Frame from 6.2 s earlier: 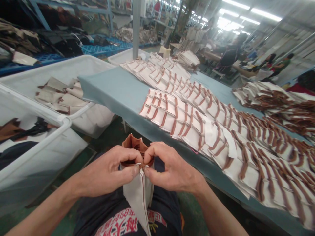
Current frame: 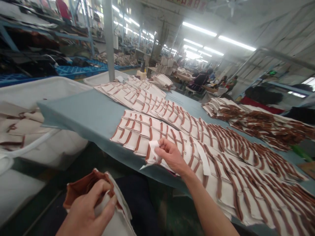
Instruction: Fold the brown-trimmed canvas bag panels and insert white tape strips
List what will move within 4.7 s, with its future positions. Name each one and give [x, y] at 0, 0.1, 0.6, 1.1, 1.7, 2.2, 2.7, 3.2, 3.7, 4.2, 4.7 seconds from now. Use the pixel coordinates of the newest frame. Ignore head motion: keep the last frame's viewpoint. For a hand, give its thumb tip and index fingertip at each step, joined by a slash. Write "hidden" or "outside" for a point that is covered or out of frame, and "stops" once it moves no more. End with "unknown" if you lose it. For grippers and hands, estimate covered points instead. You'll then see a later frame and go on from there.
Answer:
brown-trimmed cream canvas bag: hidden [101, 213] outside outside outside outside outside outside outside outside outside
white tape strip: [155, 154] [144, 165] [97, 224] outside [83, 229] [112, 213] outside outside outside [103, 231] [108, 227]
right hand: [152, 149]/[156, 150] [142, 163]/[147, 161] [102, 226]/[104, 226] [95, 222]/[95, 219] [85, 235]/[82, 231] [112, 201]/[113, 208] outside outside outside [97, 224]/[97, 235] [98, 221]/[101, 232]

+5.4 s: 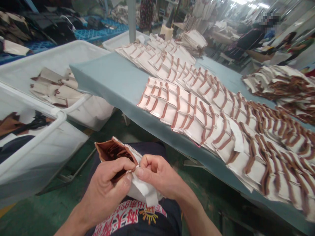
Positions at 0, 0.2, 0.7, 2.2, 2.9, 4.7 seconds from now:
brown-trimmed cream canvas bag: [129, 174] [129, 180] [131, 186] [139, 187] [127, 191] [124, 200]
white tape strip: [146, 190] [145, 201] [142, 205] [127, 207] [125, 219] [130, 225]
left hand: [131, 170]/[135, 183] [132, 167]/[132, 182] [131, 166]/[130, 173] [121, 175]/[136, 171] [124, 174]/[109, 199] [116, 188]/[108, 204]
right hand: [129, 171]/[143, 176] [132, 168]/[143, 176] [133, 164]/[143, 174] [121, 182]/[145, 177] [125, 188]/[136, 190] [118, 202]/[133, 184]

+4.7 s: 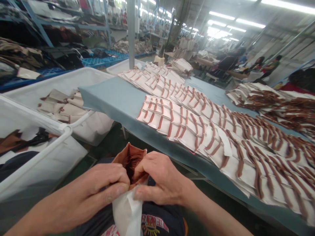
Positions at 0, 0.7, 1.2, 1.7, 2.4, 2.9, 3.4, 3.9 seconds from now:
brown-trimmed cream canvas bag: [129, 193] [141, 190] [132, 190] [148, 193] [144, 193] [135, 200] [133, 203] [138, 196]
white tape strip: [134, 213] [122, 216] [100, 209] hidden hidden hidden hidden hidden
left hand: [122, 183]/[115, 198] [133, 182]/[117, 199] [109, 164]/[112, 175] [147, 172]/[143, 177] [142, 176]/[135, 185] [137, 178]/[131, 189] [137, 181]/[126, 189] [135, 170]/[131, 182]
right hand: [125, 192]/[136, 181] [149, 180]/[160, 173] [154, 171]/[156, 176] [154, 172]/[161, 174] [147, 174]/[155, 176] [143, 178]/[149, 180] [140, 177]/[144, 181] [142, 167]/[142, 172]

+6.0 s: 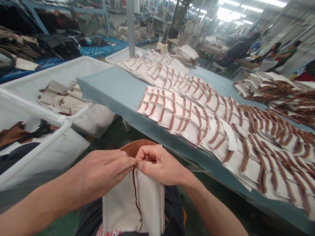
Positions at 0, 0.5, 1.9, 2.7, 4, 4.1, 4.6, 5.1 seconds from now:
brown-trimmed cream canvas bag: [134, 193] [129, 198] [133, 192] [144, 188] [138, 193] [136, 190] [137, 191] [139, 192]
left hand: [127, 166]/[132, 172] [124, 171]/[121, 181] [114, 167]/[104, 169] [145, 165]/[140, 180] [136, 167]/[134, 179] [134, 163]/[129, 178] [135, 162]/[136, 172] [123, 171]/[134, 171]
right hand: [138, 168]/[140, 168] [141, 172]/[139, 176] [141, 192]/[157, 185] [140, 183]/[151, 167] [140, 165]/[140, 168] [142, 163]/[139, 169] [144, 168]/[144, 171] [138, 177]/[142, 173]

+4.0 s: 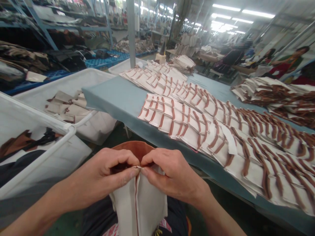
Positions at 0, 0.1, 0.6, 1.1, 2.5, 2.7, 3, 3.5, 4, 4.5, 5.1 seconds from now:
brown-trimmed cream canvas bag: [139, 193] [138, 191] [138, 192] [141, 194] [134, 185] [134, 189] [120, 197] [132, 194] [143, 192] [135, 189] [124, 190]
left hand: [137, 169]/[135, 181] [136, 166]/[131, 180] [137, 165]/[137, 174] [126, 174]/[135, 175] [131, 169]/[121, 183] [132, 172]/[120, 184] [109, 179]/[86, 197] unknown
right hand: [141, 167]/[141, 171] [143, 166]/[140, 171] [144, 171]/[145, 173] [140, 179]/[143, 176] [134, 180]/[142, 181] [132, 182]/[140, 182] [140, 183]/[153, 174] [140, 187]/[147, 187] [141, 182]/[155, 178] [129, 184]/[145, 175] [131, 178]/[133, 177]

